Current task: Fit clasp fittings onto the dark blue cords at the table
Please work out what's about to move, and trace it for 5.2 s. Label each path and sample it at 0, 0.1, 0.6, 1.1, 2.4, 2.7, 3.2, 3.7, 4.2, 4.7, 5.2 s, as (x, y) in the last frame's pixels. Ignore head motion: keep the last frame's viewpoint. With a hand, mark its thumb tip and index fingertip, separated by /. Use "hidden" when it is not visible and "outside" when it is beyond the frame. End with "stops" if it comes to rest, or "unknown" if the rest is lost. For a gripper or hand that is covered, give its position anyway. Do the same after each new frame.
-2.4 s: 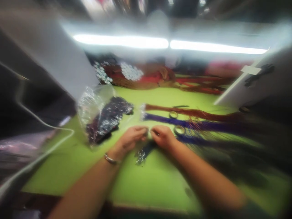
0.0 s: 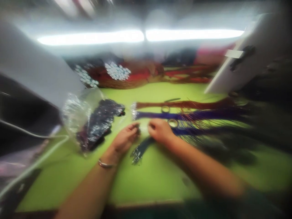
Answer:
right hand: (149, 128)/(149, 130) (148, 127)/(148, 130) (147, 129)/(149, 132) (149, 129)/(149, 133) (149, 115)/(148, 118) (154, 105)/(154, 104) (156, 100)/(158, 100) (149, 103)/(150, 104) (145, 120)/(145, 122) (149, 126)/(148, 128) (149, 127)/(150, 130)

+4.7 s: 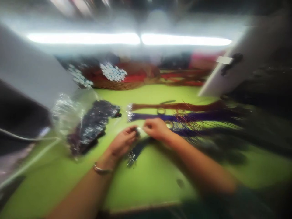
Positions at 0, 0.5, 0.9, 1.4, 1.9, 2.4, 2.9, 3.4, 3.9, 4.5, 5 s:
small dark clasp fitting: hidden hidden hidden hidden hidden hidden hidden hidden hidden (116, 122) (130, 131)
left hand: (138, 133)/(137, 127) (138, 133)/(138, 127) (139, 133)/(140, 128) (138, 132)/(140, 128) (140, 134)/(142, 129) (132, 127)/(134, 128) (131, 136)/(132, 138) (121, 129)/(124, 130) (119, 118)/(124, 116) (120, 124)/(120, 120) (129, 132)/(131, 126)
right hand: (145, 128)/(144, 130) (145, 129)/(146, 132) (144, 129)/(146, 132) (145, 129)/(147, 131) (143, 131)/(146, 133) (201, 125)/(199, 126) (174, 126)/(170, 125) (145, 137)/(146, 138) (140, 137)/(139, 139) (138, 132)/(137, 134) (140, 130)/(138, 131)

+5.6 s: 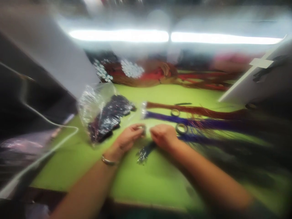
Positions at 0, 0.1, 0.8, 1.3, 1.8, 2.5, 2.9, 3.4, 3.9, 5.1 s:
left hand: (145, 131)/(146, 126) (146, 131)/(146, 127) (148, 132)/(148, 128) (147, 133)/(148, 129) (149, 133)/(141, 118) (148, 131)/(148, 126) (147, 131)/(147, 125) (149, 133)/(148, 127) (148, 132)/(148, 126) (147, 129)/(146, 125)
right hand: (152, 132)/(154, 136) (151, 132)/(153, 135) (151, 132)/(153, 136) (158, 117)/(158, 119) (153, 121)/(152, 122) (155, 124)/(153, 125) (153, 129)/(154, 132) (153, 130)/(154, 135) (154, 131)/(154, 134) (166, 102)/(167, 102)

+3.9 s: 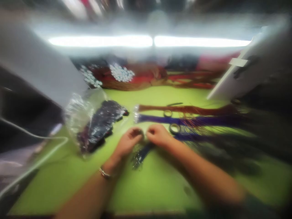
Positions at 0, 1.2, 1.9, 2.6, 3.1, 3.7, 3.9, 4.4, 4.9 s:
small dark clasp fitting: (142, 134) (138, 132) (140, 133) (143, 135) (146, 136) (147, 137) (156, 127) hidden hidden
left hand: (142, 136)/(141, 130) (141, 134)/(140, 129) (141, 134)/(141, 129) (143, 136)/(143, 130) (145, 138)/(146, 132) (147, 138)/(147, 132) (137, 129)/(138, 125) (135, 144)/(137, 146) (135, 135)/(138, 135)
right hand: (148, 134)/(148, 137) (158, 104)/(159, 104) (147, 123)/(146, 127) (152, 131)/(152, 133) (150, 133)/(151, 137) (151, 134)/(151, 137) (164, 125)/(161, 127) (238, 136)/(228, 135) (144, 138)/(142, 139)

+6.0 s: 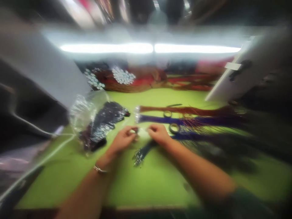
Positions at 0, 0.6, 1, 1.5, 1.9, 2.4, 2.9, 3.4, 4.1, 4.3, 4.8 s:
small dark clasp fitting: (136, 131) (137, 130) (140, 132) stops
left hand: (138, 134)/(139, 128) (139, 132)/(138, 125) (141, 134)/(143, 127) (143, 135)/(143, 128) (144, 136)/(144, 129) (144, 136)/(145, 131) (141, 134)/(135, 122) (145, 136)/(140, 122) (141, 133)/(143, 128) stops
right hand: (149, 131)/(147, 134) (148, 133)/(146, 136) (147, 133)/(148, 137) (146, 135)/(147, 138) (146, 136)/(148, 140) (150, 121)/(149, 122) (152, 119)/(152, 120) (142, 126)/(140, 127) (149, 131)/(149, 134) stops

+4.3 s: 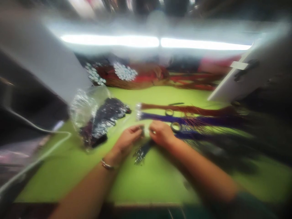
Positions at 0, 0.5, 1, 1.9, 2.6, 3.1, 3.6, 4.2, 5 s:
right hand: (151, 130)/(151, 132) (152, 130)/(151, 131) (151, 131)/(150, 134) (152, 130)/(152, 133) (150, 133)/(151, 136) (163, 107)/(163, 107) (165, 106)/(166, 106) (163, 109)/(164, 108) (156, 98)/(156, 100)

